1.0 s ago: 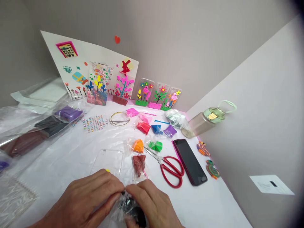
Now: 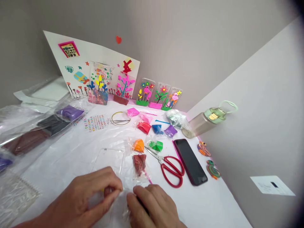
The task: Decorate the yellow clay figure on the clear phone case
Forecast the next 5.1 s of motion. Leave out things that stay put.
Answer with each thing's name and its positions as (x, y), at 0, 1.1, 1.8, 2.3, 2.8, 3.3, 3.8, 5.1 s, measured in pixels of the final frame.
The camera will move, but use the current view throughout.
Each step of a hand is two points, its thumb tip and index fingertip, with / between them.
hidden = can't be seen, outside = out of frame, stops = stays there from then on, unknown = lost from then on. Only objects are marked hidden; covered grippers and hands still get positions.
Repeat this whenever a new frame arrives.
bag of black clay: (138, 206) (134, 198) stops
left hand: (116, 187)/(115, 198) (108, 160)/(106, 168) (110, 163)/(108, 175) (108, 163)/(110, 167) (107, 167)/(111, 166) (106, 166)/(109, 168) (107, 166)/(108, 169) (102, 165)/(108, 170)
right hand: (137, 197)/(128, 195) (110, 168)/(108, 169) (108, 169)/(108, 171) (111, 166)/(109, 169) (111, 166)/(108, 168) (111, 167)/(107, 169) (111, 167)/(108, 169) (113, 169)/(107, 173)

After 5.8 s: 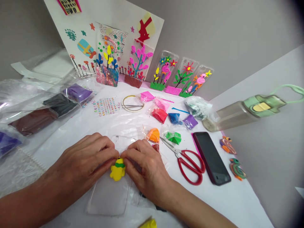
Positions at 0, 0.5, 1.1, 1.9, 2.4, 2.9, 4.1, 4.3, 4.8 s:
bag of yellow clay: (149, 224) (149, 224) (149, 224) (149, 224) (149, 224) outside (138, 197) (138, 198) (138, 203)
left hand: (112, 157)/(117, 162) (112, 155)/(118, 160) (111, 157)/(115, 162) (108, 159)/(114, 163) (101, 155)/(110, 156) (115, 183)/(112, 187) (112, 186)/(127, 190) (112, 186)/(125, 193) (112, 187)/(125, 198)
right hand: (126, 159)/(119, 163) (125, 160)/(118, 164) (125, 160)/(118, 163) (126, 160)/(119, 162) (131, 156)/(124, 156) outside (134, 197)/(135, 188) (133, 200)/(135, 190) (130, 205)/(138, 191)

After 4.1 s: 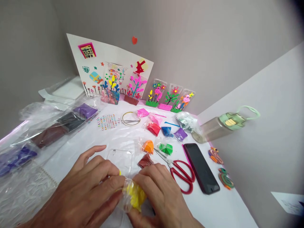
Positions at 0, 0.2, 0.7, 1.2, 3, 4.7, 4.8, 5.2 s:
bag of black clay: (147, 201) (147, 201) (147, 201) (147, 201) (147, 201) (147, 204) (150, 203) (139, 201)
bag of yellow clay: (135, 195) (135, 196) (134, 198) hidden outside outside stops
left hand: (114, 187)/(126, 190) (114, 187)/(125, 192) (114, 188)/(124, 195) (117, 168)/(117, 177) (107, 209)/(107, 214) unknown
right hand: (131, 197)/(132, 190) (130, 199)/(132, 191) (128, 201)/(135, 191) outside outside (147, 213)/(143, 192) (146, 208)/(143, 187) (134, 206)/(132, 190)

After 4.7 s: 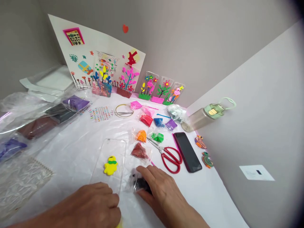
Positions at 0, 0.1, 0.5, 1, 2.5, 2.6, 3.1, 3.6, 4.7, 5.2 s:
bag of black clay: (141, 183) (143, 181) (134, 178) (129, 183) hidden hidden hidden (131, 170) stops
right hand: (141, 191)/(137, 173) (140, 186)/(137, 168) (129, 182)/(127, 170) (128, 185)/(122, 177) (114, 156)/(114, 148) (115, 155)/(115, 149) (117, 155)/(115, 150) (121, 150)/(120, 155) (117, 152)/(112, 158) (118, 153)/(114, 160)

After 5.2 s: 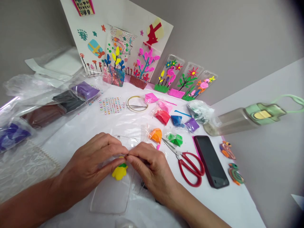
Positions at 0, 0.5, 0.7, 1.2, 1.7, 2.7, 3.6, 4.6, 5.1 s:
clear phone case with yellow clay figure: (115, 176) (115, 176) (115, 176) (115, 176) (115, 176) (115, 176) (115, 176) (113, 168) (92, 181)
thin black clay strip: (126, 155) (127, 156) (127, 157) (126, 156) (125, 158) (123, 158) (123, 158) (122, 155) (99, 157)
left hand: (124, 157)/(130, 155) (120, 154)/(126, 158) (120, 156)/(126, 159) (119, 150)/(123, 155) (118, 147)/(122, 152) (118, 148)/(122, 153) (118, 147)/(120, 152) (106, 157)/(115, 135) (73, 170)/(68, 171)
right hand: (128, 156)/(123, 165) (128, 156)/(125, 164) (127, 160)/(127, 158) (128, 158)/(127, 160) (127, 158)/(126, 162) (126, 159)/(125, 163) (128, 157)/(126, 164) (139, 164)/(130, 154) (137, 124)/(141, 116)

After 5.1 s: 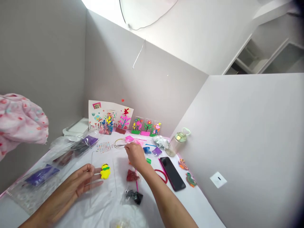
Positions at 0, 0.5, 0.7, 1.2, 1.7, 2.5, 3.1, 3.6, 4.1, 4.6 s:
clear phone case with yellow clay figure: (103, 179) (92, 177) (92, 186) (101, 188) (97, 182) (96, 184) stops
metal tweezers: (121, 146) (124, 149) (126, 151) (141, 167) (98, 185) (95, 183) stops
thin black clay strip: (106, 167) (97, 166) (99, 173) (106, 178) (102, 175) (101, 178) stops
left hand: (100, 167)/(93, 174) (80, 170)/(77, 175) (79, 174)/(78, 179) (87, 181)/(87, 181) (82, 179)/(82, 179) (81, 180)/(83, 185) (83, 177)/(81, 183) stops
right hand: (123, 153)/(124, 149) (116, 141)/(118, 137) (140, 136)/(137, 132) (160, 170)/(144, 160) (108, 185)/(105, 188) (99, 182)/(94, 184) stops

